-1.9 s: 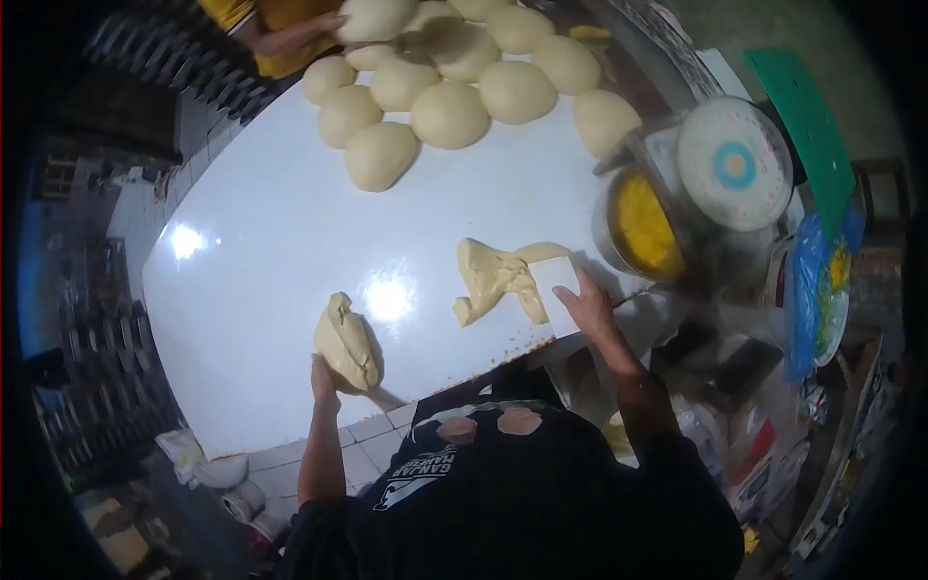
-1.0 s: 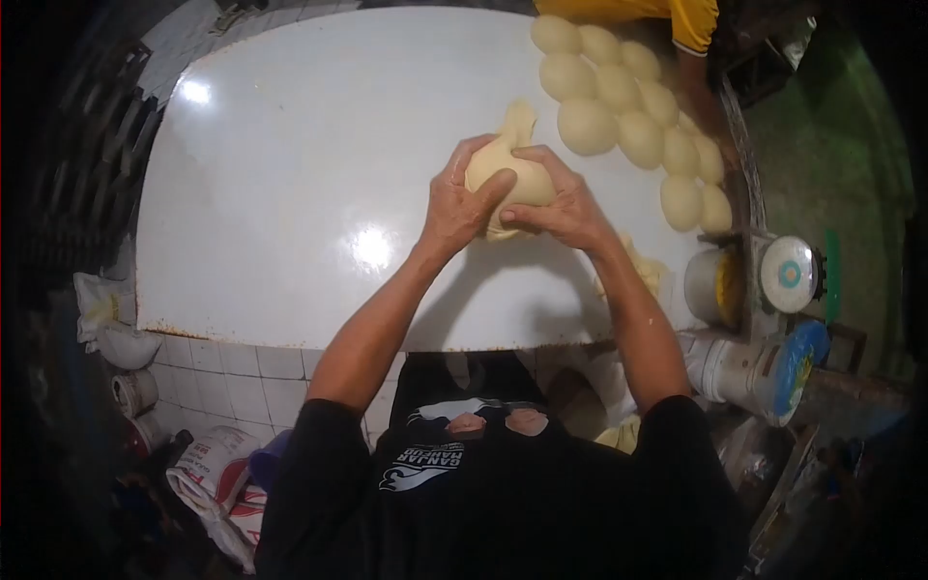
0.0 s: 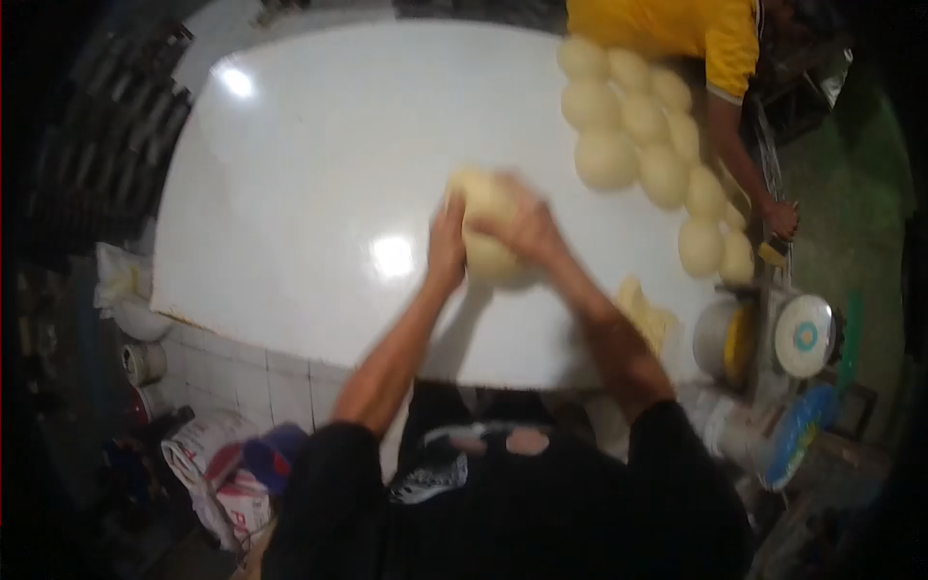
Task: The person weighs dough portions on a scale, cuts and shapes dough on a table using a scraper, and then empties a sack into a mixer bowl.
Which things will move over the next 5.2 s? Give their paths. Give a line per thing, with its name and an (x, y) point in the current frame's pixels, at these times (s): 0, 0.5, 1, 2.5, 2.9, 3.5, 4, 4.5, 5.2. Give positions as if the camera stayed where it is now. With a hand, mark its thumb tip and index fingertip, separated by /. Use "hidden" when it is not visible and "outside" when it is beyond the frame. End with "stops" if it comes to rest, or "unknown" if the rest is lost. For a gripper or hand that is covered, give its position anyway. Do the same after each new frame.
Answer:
large dough portion: (489, 228) (478, 313) (501, 228) (482, 297) (508, 286) (542, 314) (542, 346) (615, 266) (661, 235)
left hand: (460, 193)/(475, 190) (457, 280)/(437, 257) (479, 188)/(489, 181) (442, 239)/(422, 229) (483, 249)/(490, 248) (542, 274)/(544, 272) (506, 308)/(508, 273) (613, 239)/(609, 231) (636, 272)/(619, 250)
right hand: (473, 223)/(491, 178) (499, 315)/(519, 298) (490, 201)/(503, 185) (509, 281)/(528, 271) (511, 255)/(511, 261) (561, 275)/(560, 270) (594, 343)/(600, 332) (662, 247)/(654, 239) (674, 351)/(697, 341)

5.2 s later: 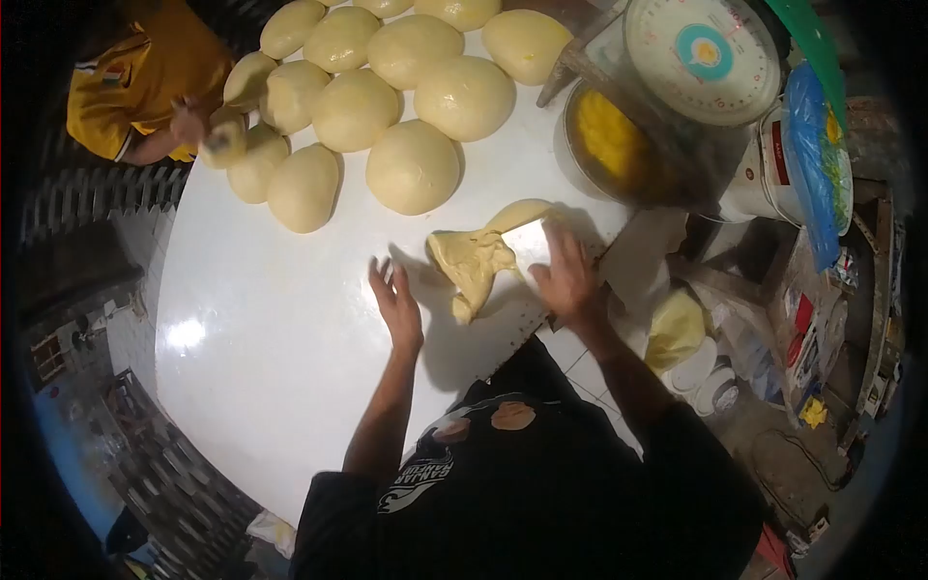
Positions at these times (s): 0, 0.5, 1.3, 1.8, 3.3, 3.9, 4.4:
small dough portion: (478, 257) (478, 257) (374, 394) (367, 394) (389, 402) (217, 403) (213, 406)
white dough scraper: (531, 249) (607, 240) (451, 275) (473, 266) stops
left hand: (398, 270)/(375, 259) (441, 324)/(423, 298) (353, 437)/(322, 407) (318, 420)/(314, 401) (386, 452)/(349, 424) (221, 427)/(218, 428) (224, 432)/(209, 425)
right hand: (535, 266)/(552, 223) (605, 245)/(610, 239) (439, 317)/(442, 280) (339, 432)/(326, 404) (392, 433)/(364, 404) (207, 458)/(189, 449) (284, 464)/(275, 446)

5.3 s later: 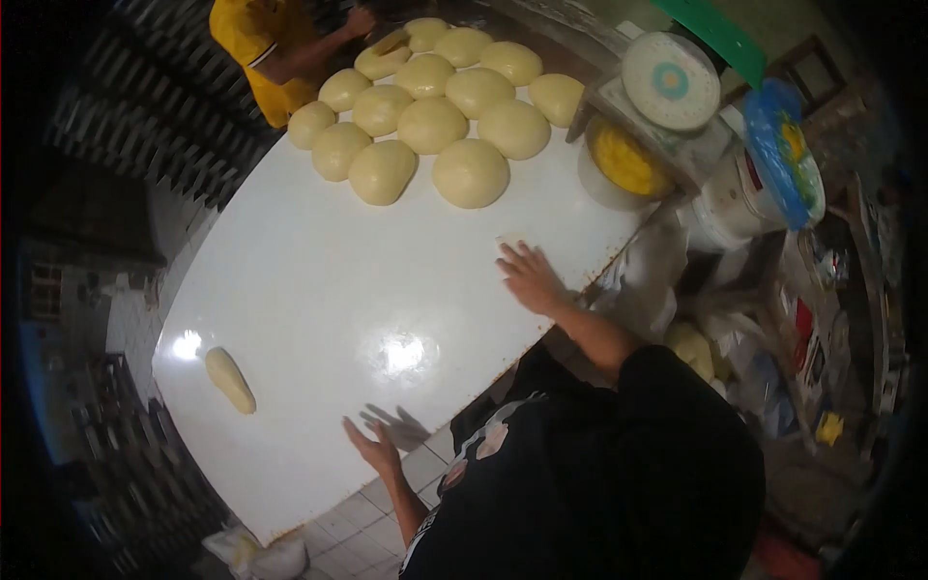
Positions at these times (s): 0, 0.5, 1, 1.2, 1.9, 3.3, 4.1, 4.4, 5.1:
white flour sack: hidden (679, 539) (679, 539) (679, 539) (692, 540) (638, 503) (611, 484) (619, 502) (662, 532)
left hand: (377, 424)/(346, 418) (493, 513)/(494, 511) (629, 510)/(632, 501) (635, 552)/(635, 547) (715, 541)/(719, 536) (670, 496)/(671, 493) (681, 474)/(682, 463) (664, 461)/(663, 456) (677, 475)/(671, 461)
right hand: (509, 283)/(501, 261) (479, 346)/(457, 326) outside (544, 560)/(538, 558) (590, 560)/(581, 556) (625, 510)/(629, 515) (625, 478)/(632, 479) (639, 486)/(645, 486) (695, 556)/(701, 552)

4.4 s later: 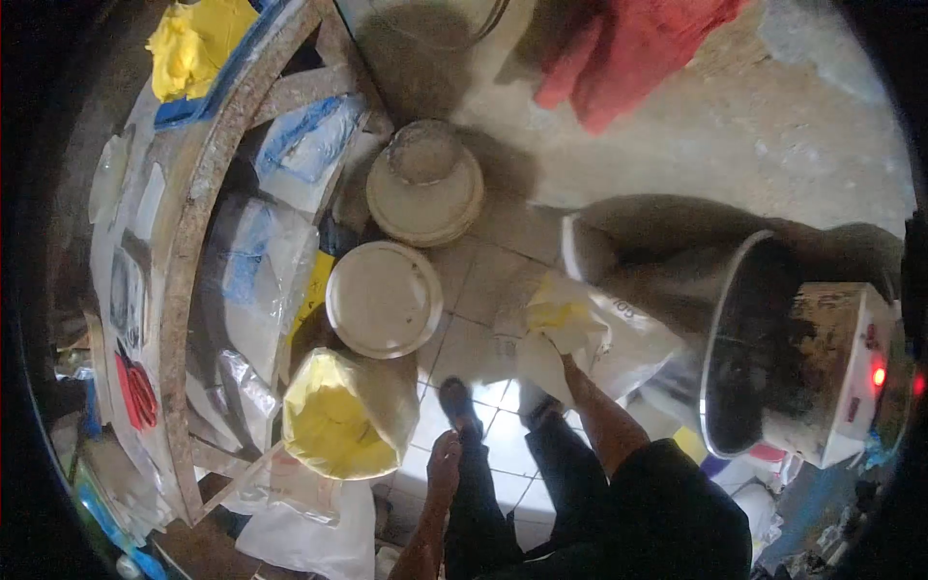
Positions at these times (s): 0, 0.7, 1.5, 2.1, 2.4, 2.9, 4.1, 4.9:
white flour sack: (583, 336) (617, 369) (761, 354) (771, 321) (744, 314) (763, 373) (829, 366) (838, 393)
left hand: (458, 446)/(455, 433) (451, 519)/(437, 500) (791, 468)/(794, 436) (816, 421)/(809, 406) (762, 221)/(750, 188) (848, 304)/(835, 296) (894, 255)/(891, 232) (903, 278)/(901, 257)
right hand: (539, 371)/(540, 344) (672, 444)/(674, 391) (760, 455)/(770, 435) (779, 435)/(800, 405) (813, 408)/(804, 398) (820, 448)/(818, 444) (856, 494)/(856, 493) (849, 500)/(845, 499)

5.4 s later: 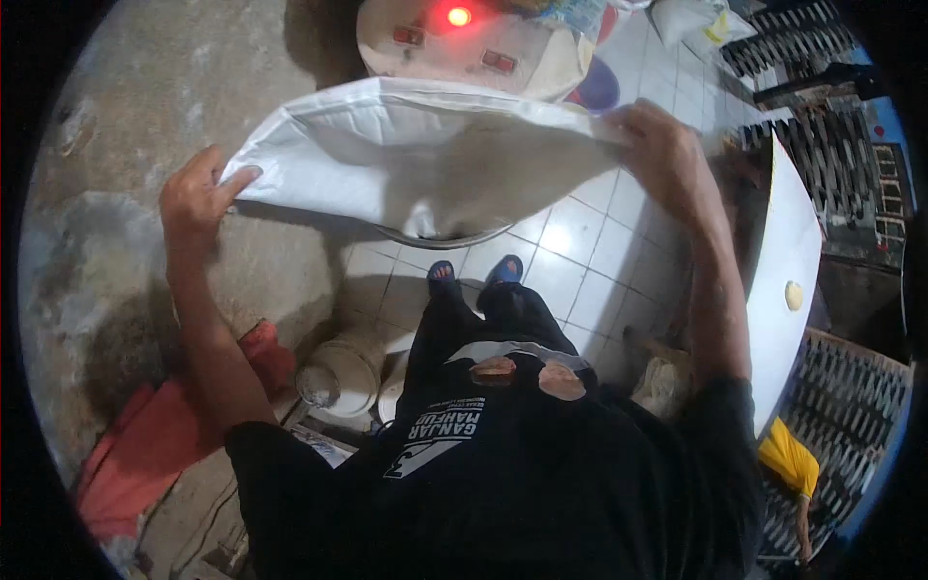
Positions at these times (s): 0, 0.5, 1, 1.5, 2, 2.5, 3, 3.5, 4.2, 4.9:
white flour sack: (428, 159) (441, 165) (445, 166) (446, 156) (439, 119) (430, 39) (443, 42) (456, 231) (538, 275) (646, 223)
left hand: (245, 174)/(224, 179) (272, 129)/(240, 153) (277, 107)/(245, 131) (326, 165)/(304, 134) (268, 110)/(284, 110) (228, 105)/(238, 94) (253, 178)/(254, 152) (352, 303)/(351, 297) (398, 347)/(400, 335) (566, 290)/(545, 289)
right hand: (612, 139)/(611, 126) (626, 185)/(617, 178) (633, 188)/(632, 187) (582, 183)/(604, 143) (597, 142)/(582, 142) (645, 97)/(631, 94) (634, 152)/(617, 148) (564, 260)/(558, 262) (624, 263)/(616, 257) (700, 270)/(695, 268)

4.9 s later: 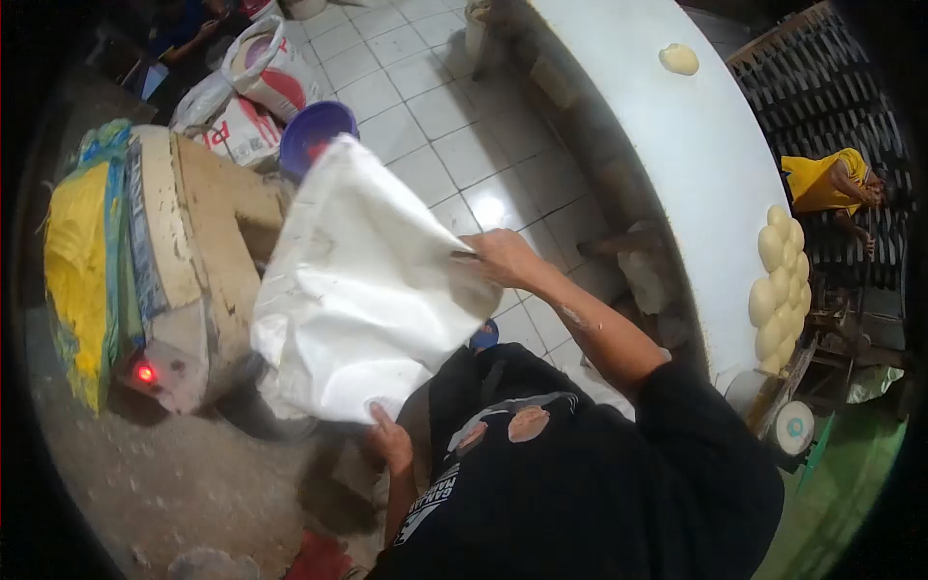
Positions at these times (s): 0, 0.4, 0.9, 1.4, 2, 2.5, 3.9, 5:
white flour sack: (365, 290) (487, 161) hidden hidden hidden hidden hidden hidden
left hand: (375, 406)/(373, 407) (432, 227)/(421, 231) (551, 97)/(548, 98) (549, 148)/(542, 137) (438, 190)/(430, 189) (436, 153)/(427, 159) (406, 53)/(400, 56) (454, 12)/(453, 15)
right hand: (453, 263)/(459, 254) (564, 190)/(563, 198) (609, 180)/(603, 195) (603, 197)/(597, 207) (598, 230)/(596, 240) (577, 175)/(580, 184) (538, 105)/(537, 113) (540, 103)/(543, 119)

